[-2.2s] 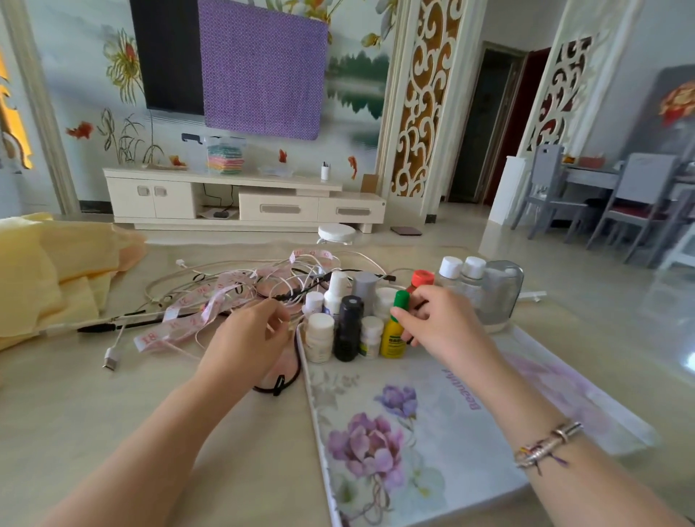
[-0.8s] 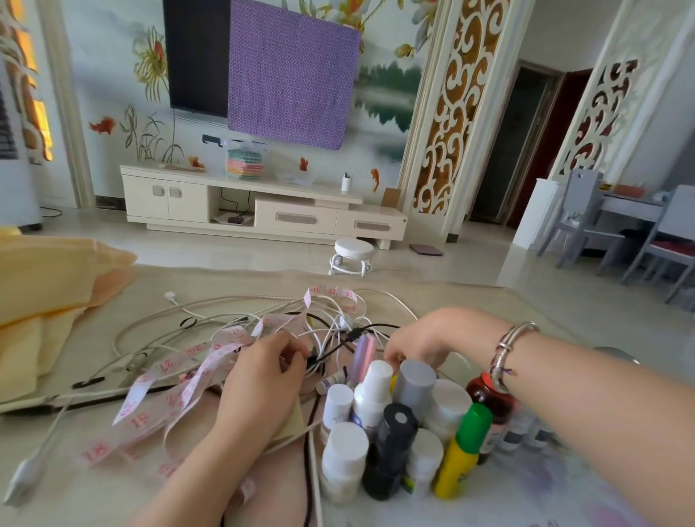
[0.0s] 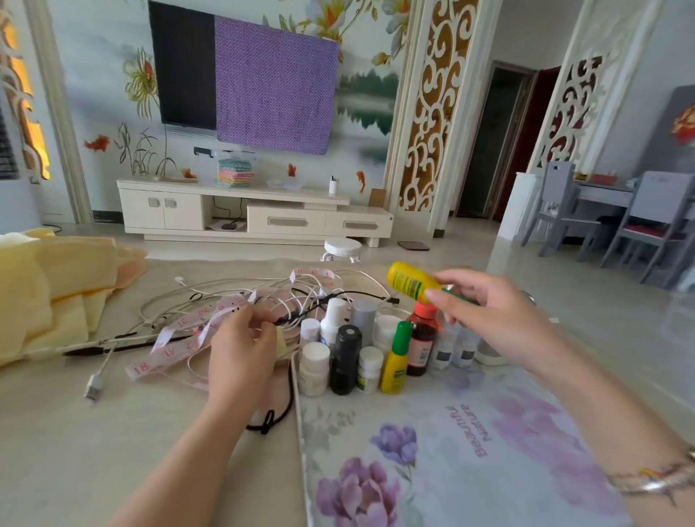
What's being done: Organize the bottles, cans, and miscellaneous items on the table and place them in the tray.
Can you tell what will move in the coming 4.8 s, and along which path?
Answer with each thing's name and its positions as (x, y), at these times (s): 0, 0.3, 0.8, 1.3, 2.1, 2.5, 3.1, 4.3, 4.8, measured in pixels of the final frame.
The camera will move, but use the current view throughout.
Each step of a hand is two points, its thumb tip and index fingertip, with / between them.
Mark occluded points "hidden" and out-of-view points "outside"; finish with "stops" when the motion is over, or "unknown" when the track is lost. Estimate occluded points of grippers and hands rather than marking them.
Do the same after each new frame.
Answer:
yellow bottle with green cap: (421, 286) (452, 324) (421, 358) stops
tiny white bottle: hidden hidden hidden hidden hidden (309, 326) (314, 279) (449, 349) (439, 361)
left hand: (266, 323)/(276, 317) (263, 327)/(273, 320) (266, 327)/(279, 320) (258, 327)/(274, 320) (251, 316)/(261, 322) (251, 324)/(262, 327) (257, 326)/(259, 333) (271, 339)/(257, 326) (269, 339)/(253, 322)
right hand: (424, 288)/(417, 288) (450, 305)/(451, 300) (410, 347)/(427, 334) (434, 314)/(444, 297) (296, 331)/(318, 321) (308, 338)/(326, 322) (312, 283)/(315, 287) (443, 345)/(446, 337) (428, 365)/(438, 365)

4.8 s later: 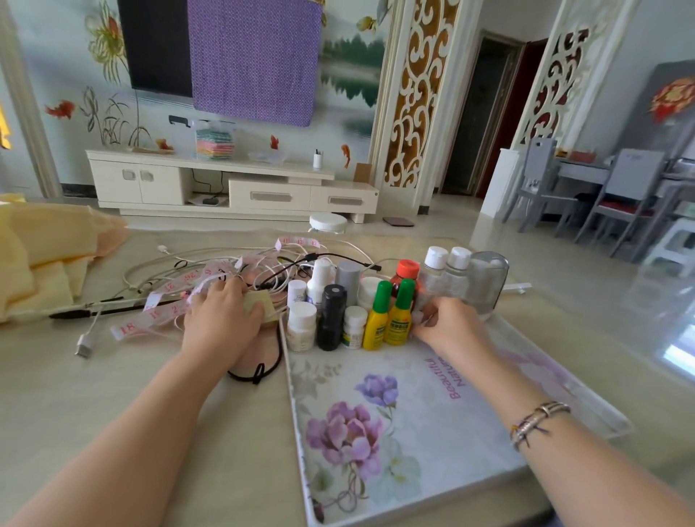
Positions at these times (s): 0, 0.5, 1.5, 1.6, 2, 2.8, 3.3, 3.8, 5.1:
small pale yellow box: (261, 305) (256, 301) (430, 324) (441, 328) (433, 326) (424, 324) stops
pink tape measure: (168, 301) (168, 301) (168, 301) (168, 301) (168, 301) (168, 301) (168, 301) (168, 301) (155, 313)
left hand: (258, 301)/(241, 287) (255, 296)/(246, 277) (275, 250)/(290, 257) (264, 265)/(276, 272) (265, 284)/(278, 293) (264, 279)/(270, 285) (255, 321)/(243, 323) (290, 370)/(286, 382) (106, 297)/(124, 290)
right hand: (410, 323)/(419, 323) (435, 310)/(435, 305) (445, 324)/(440, 312) (454, 331)/(453, 317) (438, 328)/(438, 306) (427, 330)/(454, 302) (416, 344)/(431, 352) (383, 361)/(402, 374) (137, 314)/(142, 323)

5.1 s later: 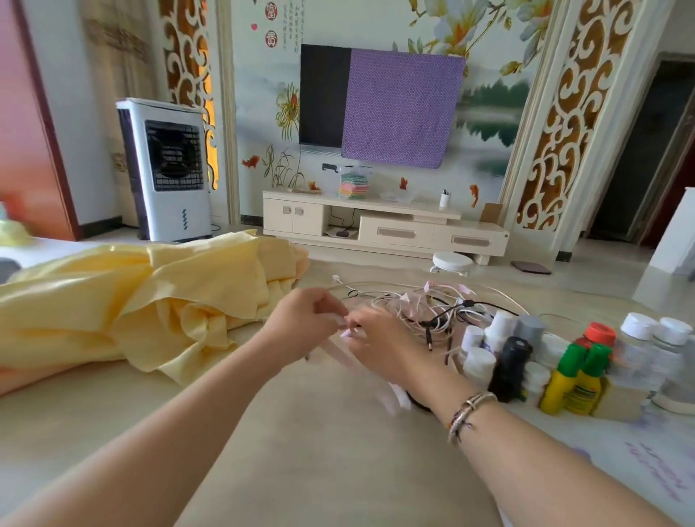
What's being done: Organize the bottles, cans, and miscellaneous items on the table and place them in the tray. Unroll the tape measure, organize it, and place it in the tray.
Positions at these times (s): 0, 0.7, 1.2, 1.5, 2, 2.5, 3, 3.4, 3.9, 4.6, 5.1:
pink tape measure: (347, 334) (385, 345) (358, 383) (344, 375) (346, 385) (370, 378) (357, 374) (367, 375) (443, 343) (382, 345) (332, 292)
left hand: (338, 318)/(349, 314) (290, 297)/(280, 313) (350, 376)/(337, 362) (317, 357)/(316, 365) (249, 351)/(257, 346) (379, 321)/(386, 339) (317, 313)/(327, 301) (317, 314)/(316, 318) (401, 338)/(432, 346) (318, 213)/(336, 217) (305, 178)/(333, 181)
right hand: (348, 334)/(348, 341) (440, 343)/(434, 342) (371, 377)/(359, 359) (362, 374)/(354, 363) (410, 391)/(400, 385) (387, 355)/(372, 353) (387, 374)/(361, 370) (418, 348)/(398, 339) (456, 269)/(419, 297) (524, 376)/(489, 387) (333, 269)/(318, 302)

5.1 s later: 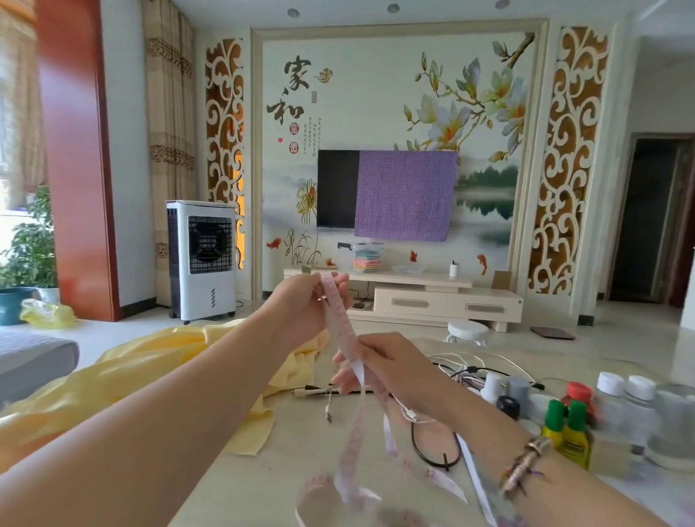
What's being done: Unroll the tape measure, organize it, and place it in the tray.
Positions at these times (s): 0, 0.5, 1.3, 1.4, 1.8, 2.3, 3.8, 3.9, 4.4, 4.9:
pink tape measure: (350, 359) (361, 362) (375, 409) (381, 410) (362, 435) (336, 429) (453, 421) (468, 423) (436, 468) (452, 467)
left hand: (329, 278)/(348, 277) (309, 266)/(329, 264) (334, 268)/(358, 265) (341, 277)/(365, 273) (386, 309)/(386, 329) (355, 318)/(367, 324) (332, 303)/(348, 298) (336, 325)/(350, 322) (391, 376)/(394, 364) (356, 311)/(361, 322)
right hand: (350, 341)/(340, 366) (410, 407)/(418, 416) (375, 364)/(386, 380) (379, 356)/(387, 369) (370, 298)/(390, 317) (398, 336)/(410, 352) (401, 333)/(407, 359) (412, 323)/(417, 341) (385, 327)/(409, 326) (406, 322)/(423, 330)

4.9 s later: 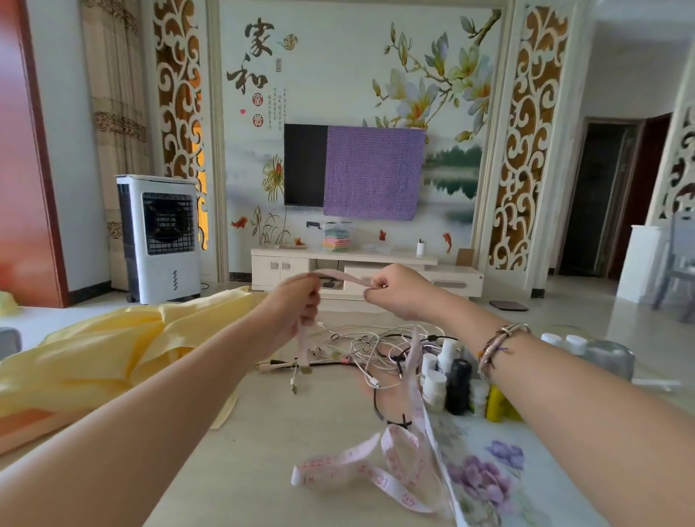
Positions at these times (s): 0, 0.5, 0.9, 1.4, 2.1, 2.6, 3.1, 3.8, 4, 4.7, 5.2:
pink tape measure: (407, 424) (394, 335) (377, 320) (391, 298) (347, 295) (333, 296) (318, 310) (347, 324) (341, 321) (387, 322) (374, 308)
left hand: (317, 282)/(321, 293) (325, 308)/(313, 306) (346, 245)/(363, 254) (356, 271)/(363, 270) (369, 247)/(382, 253) (365, 260)/(376, 258) (357, 245)/(370, 262) (393, 237)/(388, 266) (396, 238)/(387, 272) (367, 263)/(378, 280) (358, 269)/(366, 271)
right hand: (366, 292)/(382, 298) (374, 221)/(381, 232) (341, 207)/(354, 213) (369, 192)/(374, 198) (385, 158)/(391, 170) (420, 175)/(421, 181) (425, 240)/(430, 246) (358, 296)/(356, 289) (359, 300)/(356, 298) (347, 314)/(375, 335) (364, 328)/(380, 336)

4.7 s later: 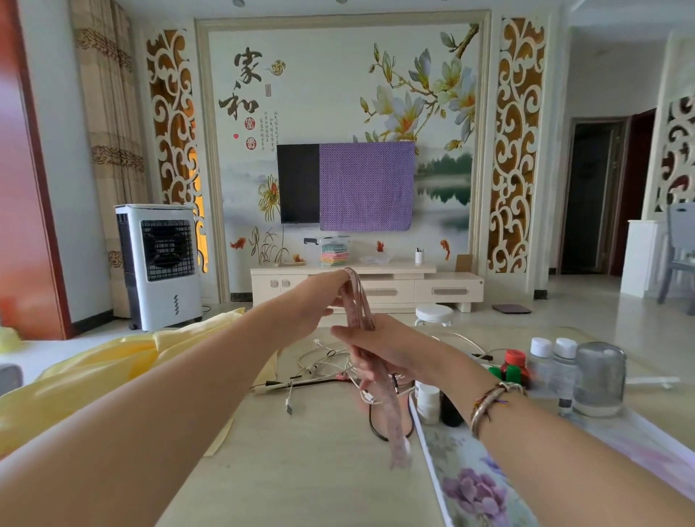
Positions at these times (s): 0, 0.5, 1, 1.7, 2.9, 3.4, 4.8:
pink tape measure: (369, 337) (357, 324) (341, 320) (280, 341) (369, 364) (440, 370) (613, 429)
left hand: (348, 280)/(359, 296) (339, 286)/(346, 288) (340, 331)/(355, 330) (322, 333)/(328, 342) (350, 378)/(352, 387) (425, 385)/(419, 383) (551, 463)/(578, 452)
right hand: (329, 332)/(357, 352) (348, 344)/(363, 351) (345, 330)/(355, 342) (310, 366)/(314, 375) (367, 373)/(381, 337) (420, 402)/(410, 333) (627, 420)/(611, 402)

